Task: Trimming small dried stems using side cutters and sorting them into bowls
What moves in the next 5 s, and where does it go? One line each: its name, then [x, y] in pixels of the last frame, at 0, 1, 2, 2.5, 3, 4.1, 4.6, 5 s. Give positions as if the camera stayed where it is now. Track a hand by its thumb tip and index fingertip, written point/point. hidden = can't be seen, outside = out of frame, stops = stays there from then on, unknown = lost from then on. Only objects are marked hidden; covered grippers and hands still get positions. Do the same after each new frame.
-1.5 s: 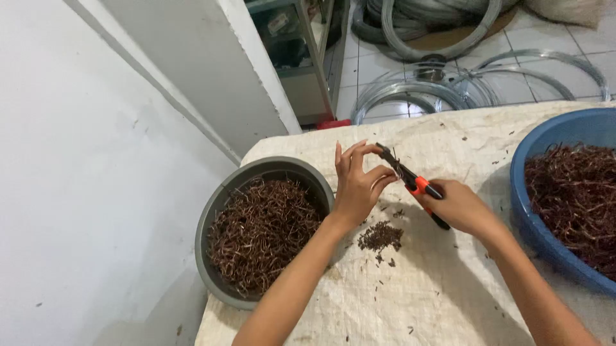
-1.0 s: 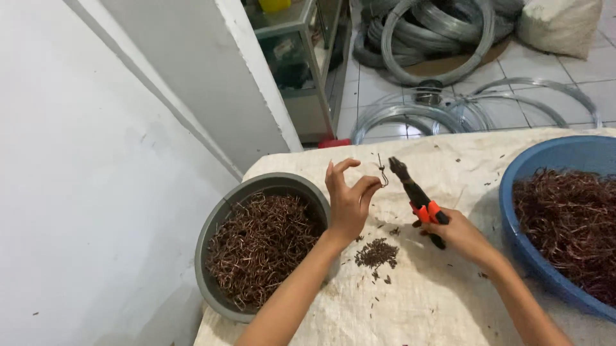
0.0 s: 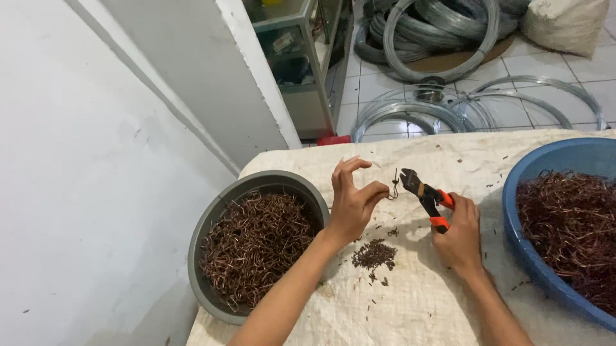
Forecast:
orange and black side cutters: [433, 200] [426, 207] [427, 213] [427, 211] [422, 207] [402, 220] stops
small bent brown stem: [395, 185] [389, 190] [387, 196] [387, 198] [378, 195] hidden hidden hidden
left hand: [392, 192]/[384, 191] [391, 203]/[386, 201] [392, 201]/[388, 201] [390, 199]/[386, 199] [383, 197]/[375, 195] [488, 236]/[494, 205] [347, 181]/[345, 155] [301, 236]/[300, 217]
right hand: [433, 227]/[448, 196] [434, 232]/[441, 200] [438, 234]/[442, 216] [438, 229]/[444, 220] [427, 233]/[445, 199] [527, 233]/[538, 223] [421, 249]/[437, 228] [314, 241]/[313, 233]

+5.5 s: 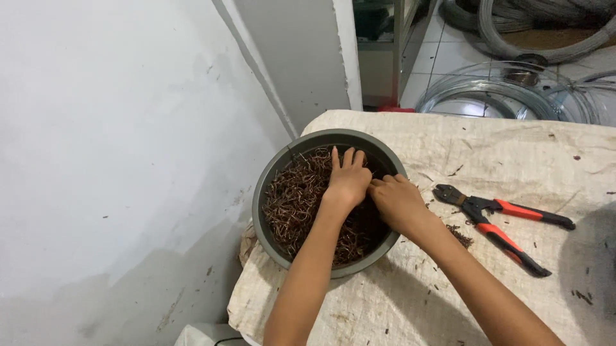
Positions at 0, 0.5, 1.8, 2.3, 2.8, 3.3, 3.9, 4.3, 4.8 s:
small bent brown stem: hidden hidden hidden hidden [444, 182] [498, 202] [501, 206] hidden hidden
left hand: [353, 189]/[358, 186] [357, 198]/[351, 190] [364, 171]/[351, 178] [390, 164]/[374, 178] [431, 181]/[419, 177] [477, 211]/[475, 199] [505, 204]/[498, 198] outside [509, 203]/[544, 178]
right hand: [384, 198]/[374, 194] [382, 195]/[373, 189] [377, 197]/[371, 185] [370, 199]/[376, 192] [451, 182]/[437, 195] [513, 199]/[500, 214] [496, 214]/[503, 207] outside [614, 233]/outside

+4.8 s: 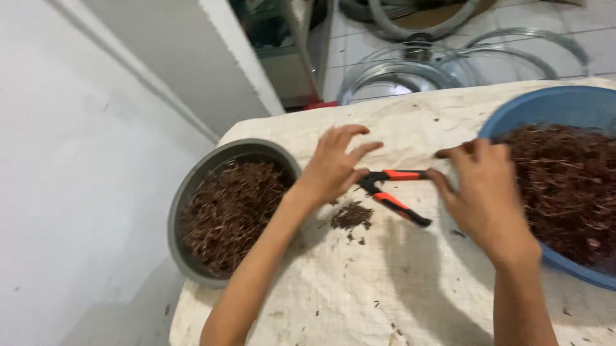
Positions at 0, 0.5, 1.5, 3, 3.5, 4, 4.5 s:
small bent brown stem: hidden hidden hidden hidden [312, 159] [364, 176] [360, 178]
left hand: [367, 169]/[379, 142] [270, 189]/[264, 176] [256, 188]/[254, 186] [261, 185]/[258, 183] [309, 165]/[302, 141] [350, 194]/[353, 182] [351, 190]/[347, 183]
right hand: [430, 173]/[443, 155] [277, 188]/[280, 183] [286, 187]/[277, 177] [266, 180]/[267, 178] [319, 156]/[319, 158] [370, 171]/[367, 174] [367, 172]/[364, 176]

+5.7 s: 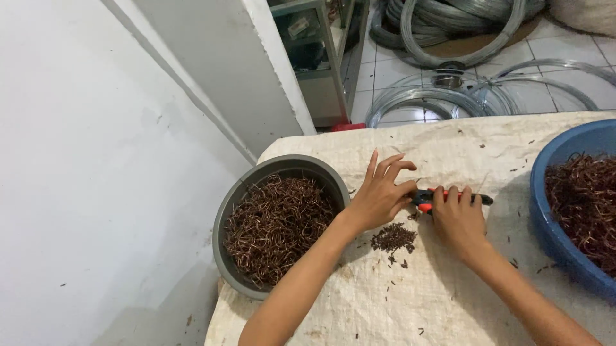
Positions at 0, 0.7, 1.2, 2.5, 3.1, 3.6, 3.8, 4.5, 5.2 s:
orange and black side cutters: [427, 200] [443, 184] [448, 188] [446, 188] [446, 188] [447, 191] [442, 191] [444, 193] [441, 196]
small bent brown stem: [412, 193] [414, 170] [411, 170] [409, 166] [407, 166] [409, 166] [407, 166] [407, 169] [404, 175]
left hand: [408, 201]/[410, 189] [414, 185]/[411, 182] [415, 184]/[408, 181] [415, 184]/[407, 182] [413, 183]/[404, 183] [411, 182]/[407, 180] [414, 182]/[406, 182] [415, 184]/[408, 182] [409, 192]/[404, 190]
right hand: [439, 205]/[442, 188] [445, 197]/[454, 217] [446, 209]/[452, 202] [456, 211]/[469, 178] [456, 212]/[468, 179] [457, 208]/[470, 183] [452, 215]/[465, 186] [456, 214]/[466, 187] [453, 218]/[461, 186]

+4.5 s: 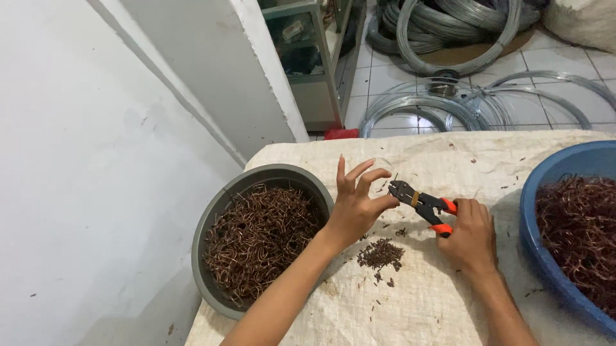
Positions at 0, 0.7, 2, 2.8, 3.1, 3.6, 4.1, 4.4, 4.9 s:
orange and black side cutters: [432, 208] [429, 211] [431, 211] [413, 221] stops
small bent brown stem: [393, 185] [388, 192] [391, 197] [385, 205] [416, 204] hidden hidden hidden hidden
left hand: [400, 201]/[393, 199] [393, 210]/[389, 208] [390, 210]/[386, 206] [383, 213]/[377, 206] [413, 217]/[405, 210] [529, 229]/[536, 200] [318, 201]/[317, 192] [306, 227]/[299, 214] [297, 219]/[296, 215]
right hand: [444, 230]/[454, 203] [440, 234]/[449, 201] [446, 220]/[449, 217] [411, 244]/[434, 213] [413, 225]/[421, 203] [585, 229]/[605, 220] [385, 253]/[385, 235] [316, 228]/[313, 219] [308, 221]/[308, 216]

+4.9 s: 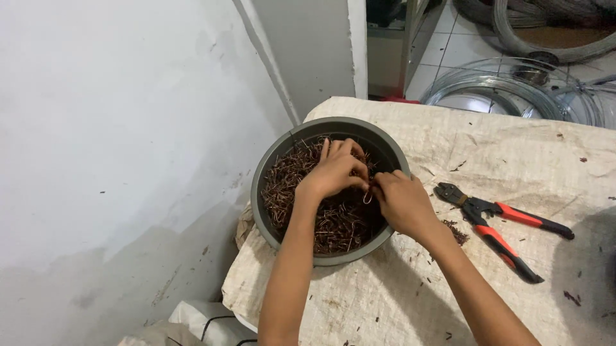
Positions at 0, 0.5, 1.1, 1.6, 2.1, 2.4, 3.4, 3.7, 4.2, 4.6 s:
small bent brown stem: hidden hidden hidden hidden [411, 168] [472, 188] [505, 217] [504, 223] [515, 214] [515, 214]
left hand: [368, 188]/[366, 183] [373, 168]/[362, 170] [375, 162]/[365, 166] [369, 151]/[370, 150] [393, 162]/[391, 160] [464, 183]/[462, 181] [489, 226]/[493, 217] [484, 234]/[489, 223] [500, 225]/[496, 217] [501, 224]/[495, 216]
right hand: [377, 192]/[376, 187] [371, 198]/[374, 189] [373, 194]/[376, 189] [376, 202]/[377, 190] [409, 185]/[418, 172] [477, 193]/[477, 191] [516, 207]/[515, 216] [514, 208]/[512, 220] [488, 240]/[532, 213] [490, 253]/[522, 222]

